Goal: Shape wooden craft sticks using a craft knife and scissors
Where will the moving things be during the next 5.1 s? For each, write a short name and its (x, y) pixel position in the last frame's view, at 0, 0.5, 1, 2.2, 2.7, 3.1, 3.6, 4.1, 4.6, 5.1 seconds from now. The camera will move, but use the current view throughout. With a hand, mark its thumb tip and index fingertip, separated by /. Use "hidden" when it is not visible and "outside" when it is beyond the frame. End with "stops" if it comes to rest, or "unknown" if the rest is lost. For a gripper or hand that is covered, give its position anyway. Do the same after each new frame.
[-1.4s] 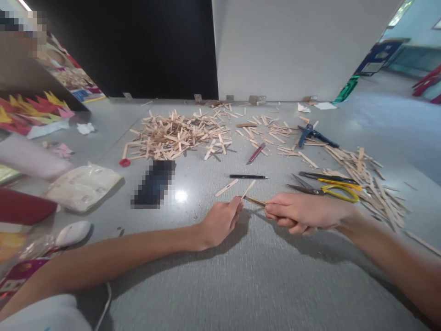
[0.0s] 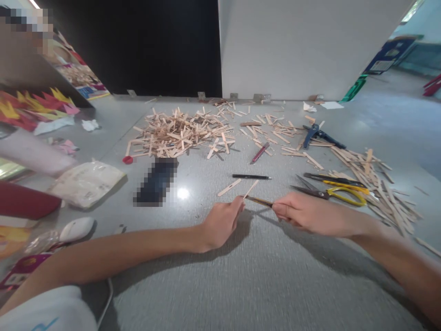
wooden craft stick: (245, 196) (243, 198) (245, 195) (244, 194) (245, 199) (243, 197) (252, 201) (248, 213) (250, 214) (247, 212)
slim yellow craft knife: (266, 203) (262, 205) (267, 210) (267, 202) (262, 204) (258, 207) (263, 202) (263, 214) (270, 214) (320, 175)
left hand: (234, 212)/(238, 215) (235, 211)/(240, 214) (241, 205)/(243, 218) (242, 201)/(239, 215) (240, 209)/(237, 218) (241, 206)/(236, 216) (260, 214)/(253, 199) (261, 225)/(248, 214) (266, 225)/(250, 213) (260, 211)/(245, 201)
right hand: (267, 211)/(288, 224) (266, 206)/(287, 220) (262, 218)/(261, 231) (262, 211)/(259, 225) (254, 226)/(264, 235) (249, 225)/(255, 233) (263, 207)/(272, 223) (259, 214)/(269, 231) (267, 212)/(276, 228) (312, 173)/(318, 189)

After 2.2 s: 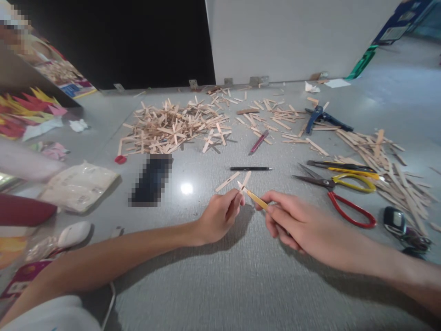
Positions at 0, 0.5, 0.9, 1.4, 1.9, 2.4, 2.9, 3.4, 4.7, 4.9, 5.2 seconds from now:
wooden craft stick: (243, 188) (244, 194) (242, 191) (251, 195) (247, 208) (249, 210) (245, 207) (241, 192) (250, 200) (252, 205) (256, 198)
slim yellow craft knife: (263, 203) (259, 204) (255, 206) (261, 199) (262, 212) (268, 211) (324, 163) (270, 194) (263, 194) (266, 194) (274, 194)
left hand: (240, 196)/(238, 210) (239, 204)/(237, 213) (240, 201)/(235, 211) (259, 209)/(252, 193) (262, 221)/(247, 209) (266, 221)/(249, 208) (260, 206)/(244, 195) (249, 203)/(250, 207) (254, 216)/(253, 228) (256, 215)/(250, 234) (254, 203)/(248, 228)
right hand: (262, 206)/(259, 220) (254, 222)/(265, 231) (249, 220)/(255, 229) (263, 200)/(273, 217) (259, 208)/(271, 225) (267, 205)/(277, 221) (315, 161)/(323, 178) (273, 197)/(267, 199) (268, 199)/(256, 196) (277, 198)/(266, 195) (335, 207)/(329, 198)

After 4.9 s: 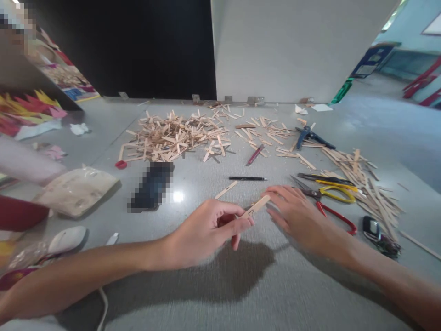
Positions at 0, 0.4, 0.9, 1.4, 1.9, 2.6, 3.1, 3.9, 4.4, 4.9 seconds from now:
wooden craft stick: (252, 211) (255, 204) (291, 187) (271, 166) (298, 218) (300, 228) (297, 231) (295, 230) (293, 229) (291, 207)
slim yellow craft knife: (264, 201) (274, 201) stops
red and yellow handled scissors: (317, 194) (318, 195) (325, 198) (336, 241) (314, 252) (310, 250) (304, 251) stops
left hand: (256, 219)/(249, 237) (254, 208)/(248, 231) (286, 192)/(277, 220) (263, 177)/(272, 194) (293, 222)/(292, 254) (293, 229)/(292, 263) (296, 233)/(290, 262) (289, 232)/(277, 258) (289, 230)/(277, 257) (291, 210)/(286, 235)
right hand: (272, 206)/(262, 203) (323, 216)/(318, 208) (327, 213)/(336, 214) (371, 292)/(291, 256) (312, 318)/(281, 233) (313, 319)/(281, 237) (296, 283)/(276, 241) (297, 267)/(278, 275) (294, 260)/(286, 277) unknown

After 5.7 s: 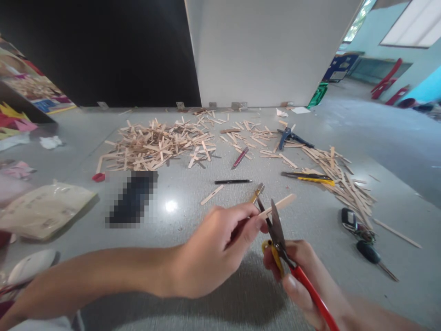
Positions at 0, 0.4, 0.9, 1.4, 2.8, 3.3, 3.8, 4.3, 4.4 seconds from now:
wooden craft stick: (269, 211) (272, 225) (270, 223) (272, 230) (273, 227) (260, 209) (257, 193) (260, 196) (260, 196)
left hand: (266, 217)/(262, 242) (270, 229)/(262, 261) (270, 224)/(265, 258) (276, 237)/(261, 266) (281, 224)/(271, 259) (265, 203)/(256, 235) (258, 197)/(251, 229) (259, 202)/(256, 235) (259, 201)/(256, 234)
right hand: (284, 283)/(267, 260) (282, 285)/(263, 257) (289, 274)/(261, 255) (277, 268)/(261, 261) (296, 285)/(259, 276) (304, 276)/(259, 264) (273, 262)/(274, 263) (268, 252)/(283, 267) (268, 251)/(283, 267)

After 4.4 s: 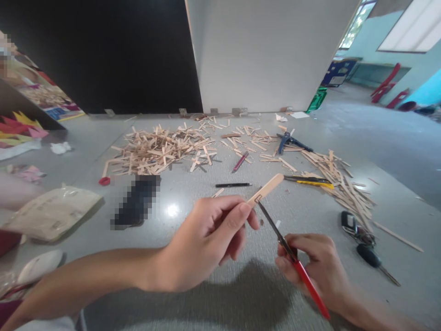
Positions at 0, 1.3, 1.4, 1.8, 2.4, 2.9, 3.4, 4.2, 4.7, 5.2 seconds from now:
wooden craft stick: (257, 198) (255, 204) (256, 204) (237, 210) (254, 216) (266, 232) (265, 232) (263, 236) (263, 235) (249, 191)
red and yellow handled scissors: (285, 245) (290, 237) (292, 233) (279, 230) (278, 241) (276, 253) (276, 254) (274, 254) (274, 252) hidden
left hand: (256, 203)/(254, 234) (264, 209)/(256, 245) (262, 209)/(256, 243) (253, 195)/(234, 218) (259, 216)/(255, 231) (274, 242)/(264, 260) (282, 246)/(261, 265) (280, 249)/(263, 267) (272, 242)/(262, 264) (246, 192)/(243, 227)
right hand: (266, 252)/(282, 269) (292, 230)/(302, 257) (295, 228)/(305, 257) (292, 230)/(293, 249) (283, 266)/(266, 260) (282, 290)/(258, 266) (278, 291)/(257, 263) (269, 270)/(257, 275) (268, 265)/(265, 280) unknown

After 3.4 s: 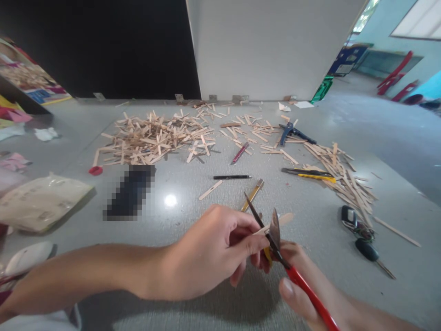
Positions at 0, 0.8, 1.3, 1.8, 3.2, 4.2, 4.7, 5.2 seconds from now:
wooden craft stick: (265, 229) (263, 233) (263, 231) (249, 184) (252, 193) (227, 174) (241, 178) (237, 172)
red and yellow handled scissors: (275, 250) (273, 250) (273, 247) hidden (279, 240) (266, 233) (275, 236) (272, 233)
left hand: (283, 244)/(260, 263) (281, 247)/(262, 266) (272, 239)/(261, 262) (247, 186)/(242, 223) (251, 196)/(248, 228) (232, 164)/(237, 188) (242, 185)/(248, 180) (242, 177)/(243, 173)
right hand: (277, 289)/(255, 258) (268, 267)/(254, 269) (266, 262)/(262, 274) unknown

